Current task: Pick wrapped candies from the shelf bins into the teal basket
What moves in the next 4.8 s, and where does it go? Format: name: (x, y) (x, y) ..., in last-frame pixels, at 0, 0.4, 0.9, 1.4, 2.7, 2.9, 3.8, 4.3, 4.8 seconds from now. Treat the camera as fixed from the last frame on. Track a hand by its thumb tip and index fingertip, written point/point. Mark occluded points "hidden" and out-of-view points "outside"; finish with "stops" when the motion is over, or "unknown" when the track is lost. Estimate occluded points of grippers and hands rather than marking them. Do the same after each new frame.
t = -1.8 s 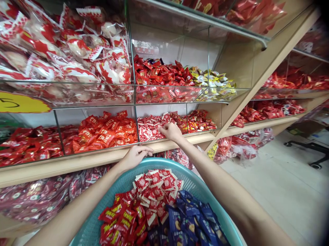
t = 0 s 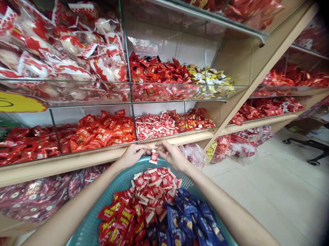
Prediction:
small red and white wrapped candy: (154, 156) (149, 164) stops
small red and white wrapped candy: hidden hidden hidden hidden hidden hidden (162, 122) (163, 123) (163, 157)
right hand: (158, 152)/(155, 147) (152, 159)/(145, 156) (150, 160)/(145, 156) (148, 130)/(141, 129) (158, 155)/(156, 156) (160, 159)/(156, 159) (157, 126)/(162, 124) (160, 126)/(161, 121) (169, 157)/(163, 153)

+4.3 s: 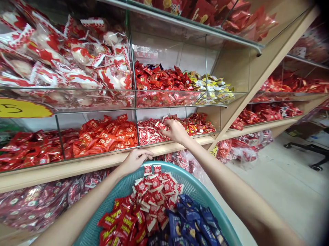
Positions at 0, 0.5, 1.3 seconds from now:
small red and white wrapped candy: (166, 128) (166, 162) (170, 166)
right hand: (162, 131)/(163, 126) (171, 162)/(166, 158) (174, 165)/(167, 164)

